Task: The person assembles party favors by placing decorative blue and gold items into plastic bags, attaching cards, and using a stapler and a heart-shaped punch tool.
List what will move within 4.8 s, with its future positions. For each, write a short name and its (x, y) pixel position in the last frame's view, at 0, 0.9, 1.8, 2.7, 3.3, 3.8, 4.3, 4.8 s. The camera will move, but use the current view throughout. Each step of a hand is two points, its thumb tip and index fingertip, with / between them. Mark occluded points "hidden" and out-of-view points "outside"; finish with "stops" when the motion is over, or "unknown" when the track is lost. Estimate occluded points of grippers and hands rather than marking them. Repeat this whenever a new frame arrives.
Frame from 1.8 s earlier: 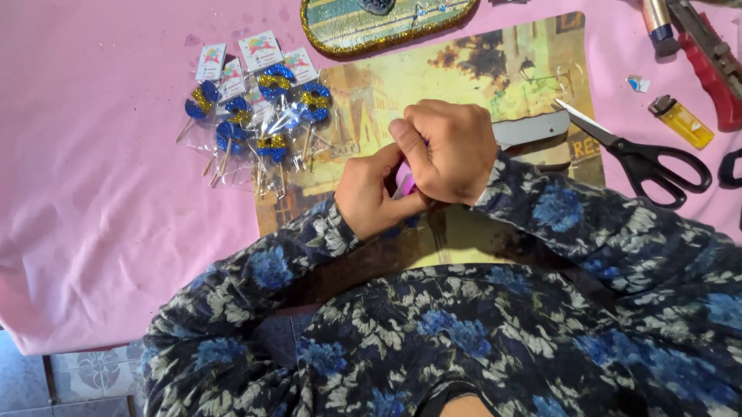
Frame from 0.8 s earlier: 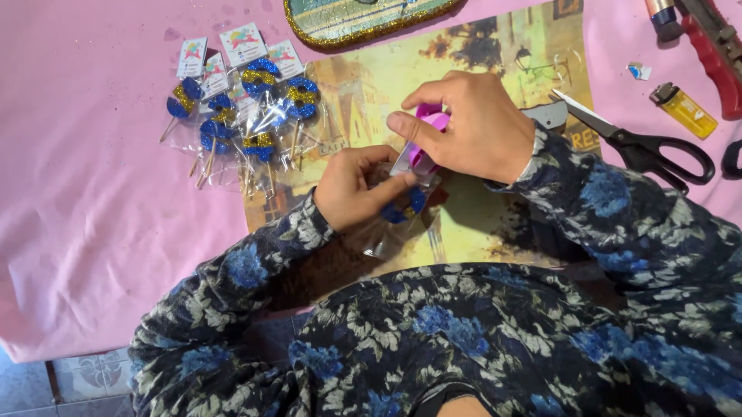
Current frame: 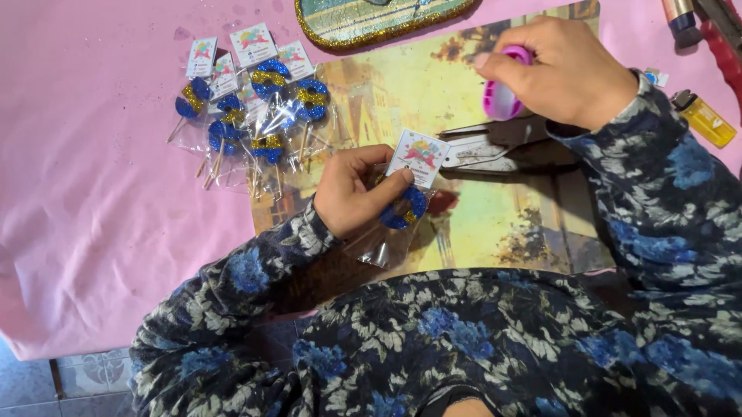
pink craft punch: (506, 86) (476, 66) (476, 66) (455, 85) (480, 67) (482, 78) (493, 150) (509, 87)
bagged glitter number 0 topper: (403, 203) (406, 179) (398, 125) stops
bagged glitter number 6 topper: (269, 78) (269, 78) (269, 78) (273, 78) (262, 59) (386, 203) (404, 192) (418, 188)
left hand: (410, 171)/(417, 170) (410, 170)/(402, 143) (378, 169)/(343, 152) (274, 59)/(240, 39) (254, 6)/outside (407, 154)/(392, 130) (411, 137)/(407, 120) (417, 161)/(421, 157)
right hand: (477, 58)/(512, 96) (435, 125)/(430, 121) (421, 79)/(423, 48) (473, 100)/(466, 65) (492, 58)/(451, 57) (505, 72)/(459, 70) (489, 145)/(424, 151) (512, 82)/(463, 75)

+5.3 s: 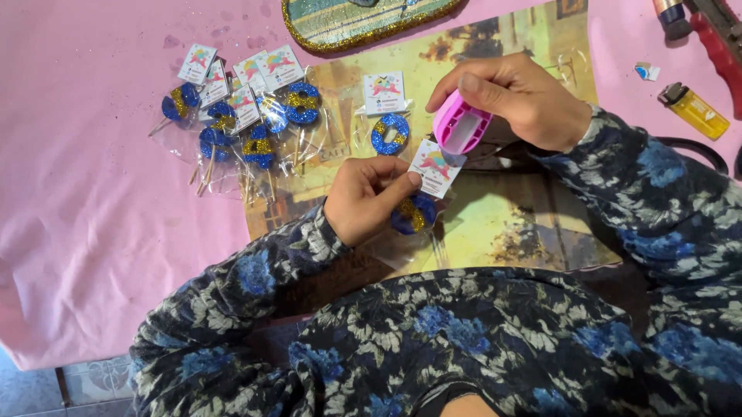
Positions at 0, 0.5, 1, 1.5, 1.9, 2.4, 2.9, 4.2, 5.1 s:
pink craft punch: (461, 123) (459, 129) (446, 151) (447, 155) (447, 158) (446, 165) (439, 162) (436, 161) (421, 169)
left hand: (419, 176)/(423, 184) (418, 178)/(420, 188) (421, 178)/(421, 191) (418, 177)/(421, 180) (419, 179)/(419, 181) (424, 187)/(422, 189) (424, 183)/(412, 191) (422, 185)/(409, 192) (452, 194)/(417, 143)
right hand: (459, 86)/(431, 110) (446, 96)/(434, 116) (430, 123)/(426, 147) (439, 108)/(424, 138) (436, 114)/(424, 149) (414, 112)/(430, 146) (422, 82)/(428, 148) (418, 86)/(426, 137) (406, 98)/(428, 135)

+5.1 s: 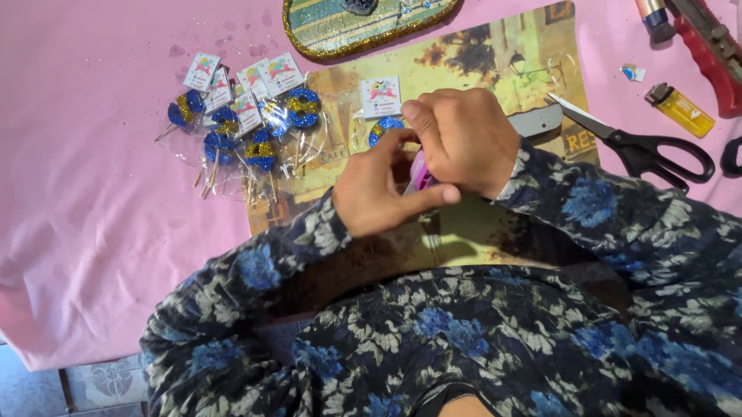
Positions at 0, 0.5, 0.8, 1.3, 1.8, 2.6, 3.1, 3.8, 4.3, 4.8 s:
pink craft punch: (421, 171) (412, 173) (442, 139) (433, 126) (493, 92) (476, 108) (476, 104) (474, 121) (465, 144) (461, 152)
bagged glitter number 6 topper: (412, 215) (417, 187) (420, 170) (411, 194) (376, 147) (378, 130) stops
bagged glitter number 8 topper: (301, 108) (301, 108) (301, 108) (301, 108) (301, 108) (301, 108) (295, 116) (393, 223) (424, 216) (421, 204)
left hand: (453, 196)/(417, 145) (440, 170)/(409, 173) (438, 191)/(420, 128) (418, 157)/(410, 168) (377, 116)/(367, 130) (312, 125)/(277, 65) (261, 96)/(263, 54) (421, 165)/(422, 148) (428, 184)/(434, 143) (435, 170)/(430, 157)
right hand: (406, 101)/(428, 137) (392, 118)/(425, 143) (423, 53)/(433, 98) (399, 100)/(419, 112) (480, 20)/(494, 70) (458, 42)/(465, 85) (458, 38)/(463, 77) (456, 50)/(452, 106) (443, 79)/(484, 120) (436, 100)/(466, 132)

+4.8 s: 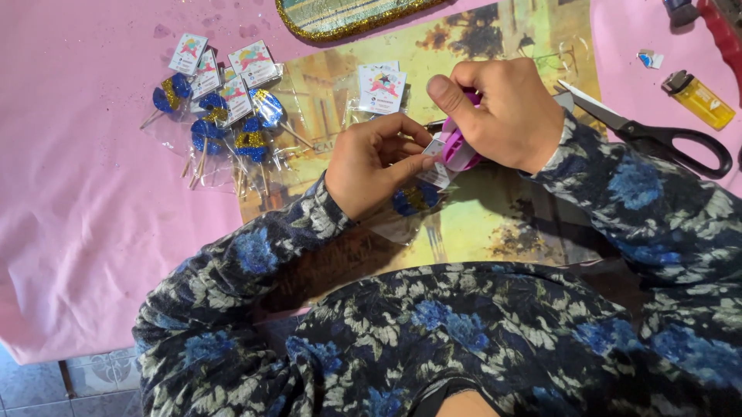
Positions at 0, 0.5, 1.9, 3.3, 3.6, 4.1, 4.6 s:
pink craft punch: (460, 141) (454, 153) (452, 155) (424, 165) (428, 148) (444, 126) (437, 129)
left hand: (434, 161)/(428, 147) (430, 166)/(443, 132) (432, 169)/(435, 147) (459, 171)/(433, 147) (446, 171)/(428, 106) (426, 163)/(414, 171) (419, 154)/(410, 168)
right hand: (434, 87)/(466, 121) (432, 87)/(476, 125) (437, 84)/(443, 125) (416, 117)/(438, 134) (425, 94)/(443, 110) (408, 100)/(424, 99) (427, 82)/(445, 84)

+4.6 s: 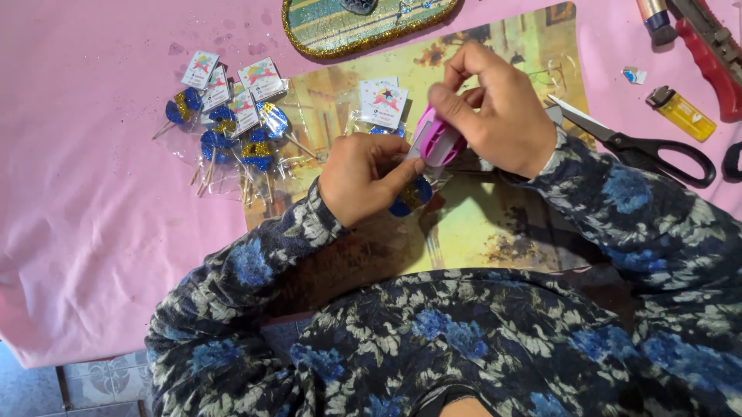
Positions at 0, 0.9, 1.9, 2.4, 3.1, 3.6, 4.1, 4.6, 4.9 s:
pink craft punch: (439, 136) (438, 120) (465, 73) (476, 52) (476, 80) (464, 73) (470, 90) (485, 170) (491, 131)
bagged glitter number 8 topper: (410, 193) (406, 186) (387, 155) (404, 130) stops
bagged blue and gold number topper: (274, 119) (274, 119) (274, 119) (273, 118) (272, 118) (277, 107) (281, 113) (381, 185) (388, 172)
left hand: (421, 160)/(412, 174) (414, 151)/(400, 170) (391, 120)/(387, 121) (329, 74)/(317, 61) (284, 92)/(253, 51) (267, 71)/(266, 48) (258, 54)/(193, 3) (401, 131)/(394, 100) (403, 141)/(406, 136)
right hand: (429, 89)/(447, 91) (417, 110)/(419, 99) unknown

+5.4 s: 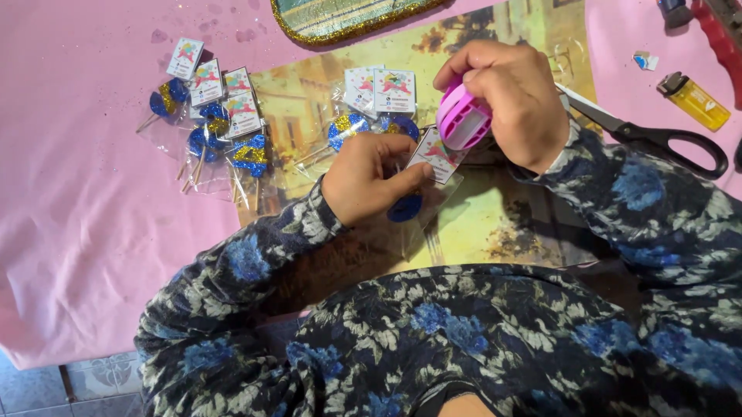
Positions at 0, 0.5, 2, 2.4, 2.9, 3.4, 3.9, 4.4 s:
pink craft punch: (464, 117) (451, 141) (449, 154) stops
left hand: (431, 165)/(406, 178) (433, 170)/(414, 163) (439, 185)/(419, 164) stops
right hand: (473, 76)/(439, 86) (445, 83)/(433, 101) (441, 93)/(458, 130) stops

